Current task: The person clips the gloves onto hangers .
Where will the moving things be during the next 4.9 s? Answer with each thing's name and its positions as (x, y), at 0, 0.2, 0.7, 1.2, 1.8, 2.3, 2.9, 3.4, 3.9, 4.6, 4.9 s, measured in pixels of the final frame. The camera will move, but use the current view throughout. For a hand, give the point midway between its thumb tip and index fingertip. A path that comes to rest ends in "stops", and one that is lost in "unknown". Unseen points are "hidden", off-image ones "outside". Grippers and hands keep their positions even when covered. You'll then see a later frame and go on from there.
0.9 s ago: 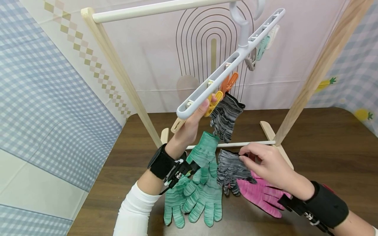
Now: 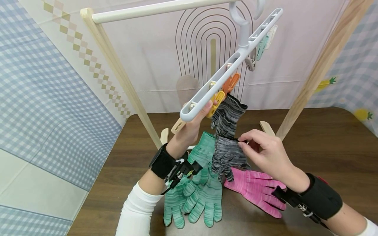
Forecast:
grey striped knit glove: (229, 156) (227, 155) (225, 150) (223, 146) (222, 141) (221, 139) (217, 139) (214, 138) stops
right hand: (240, 143) (240, 141) (238, 135) (239, 133) (239, 129) (238, 127) (231, 123) (228, 121) (226, 121) (224, 119) (223, 118)

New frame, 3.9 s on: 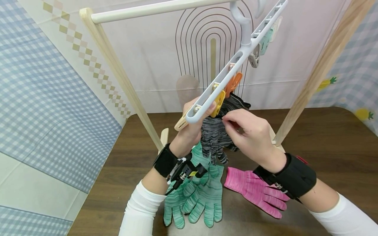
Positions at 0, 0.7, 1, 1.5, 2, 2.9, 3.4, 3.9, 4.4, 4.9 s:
left hand: (216, 101) (216, 101) (216, 102) (216, 102) (213, 101) (210, 102) (206, 108) (200, 111) (187, 110) (185, 109)

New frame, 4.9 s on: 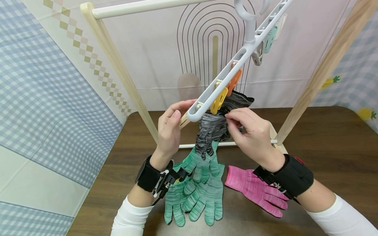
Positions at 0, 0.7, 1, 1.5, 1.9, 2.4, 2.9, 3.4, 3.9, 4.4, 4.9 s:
left hand: (187, 107) (190, 111) (191, 110) (196, 108) (197, 109) (200, 109) (200, 107) (203, 108) (203, 112) (202, 113) (201, 116)
right hand: (230, 117) (230, 118) (231, 118) (231, 119) (231, 120) (231, 122) (231, 124) (232, 125) (238, 129) (240, 142) (247, 151)

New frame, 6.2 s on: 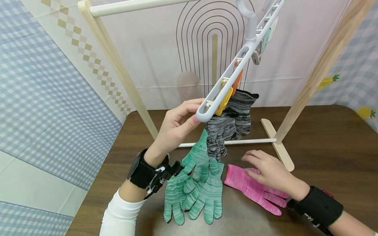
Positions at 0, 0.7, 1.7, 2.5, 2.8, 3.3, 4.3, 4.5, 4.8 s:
pink knit glove: (255, 186) (254, 186) (252, 185) (252, 185) (253, 186) (253, 187) (250, 183) (246, 179) (241, 175)
right hand: (245, 164) (241, 171) (240, 175) (240, 174) (242, 178) (246, 176) (250, 174) (246, 172) (244, 169)

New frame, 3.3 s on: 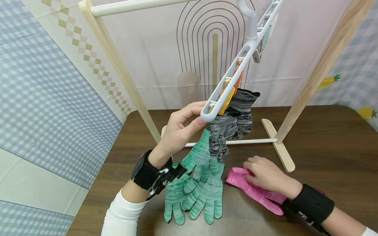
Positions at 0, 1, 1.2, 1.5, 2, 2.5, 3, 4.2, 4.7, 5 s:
pink knit glove: (255, 186) (252, 182) (249, 179) (244, 174) (234, 166) (230, 160) (228, 156) (222, 153) stops
left hand: (208, 117) (208, 116) (209, 116) (209, 115) (209, 114) (208, 109) (208, 105) (210, 113) (208, 115) (208, 116)
right hand: (247, 175) (252, 173) (248, 171) (246, 169) (240, 160) (236, 152) (235, 149) (229, 144) (227, 145) (226, 146)

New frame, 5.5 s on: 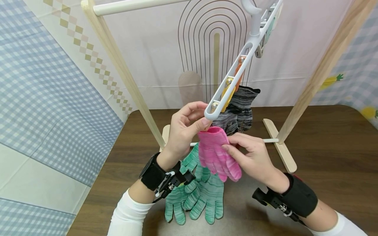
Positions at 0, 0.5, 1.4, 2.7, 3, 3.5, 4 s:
pink knit glove: (218, 153) (218, 153) (217, 151) (212, 144) (213, 144) (212, 140) (210, 139)
left hand: (208, 114) (207, 115) (210, 115) (191, 132) (203, 148) (234, 169) (241, 164)

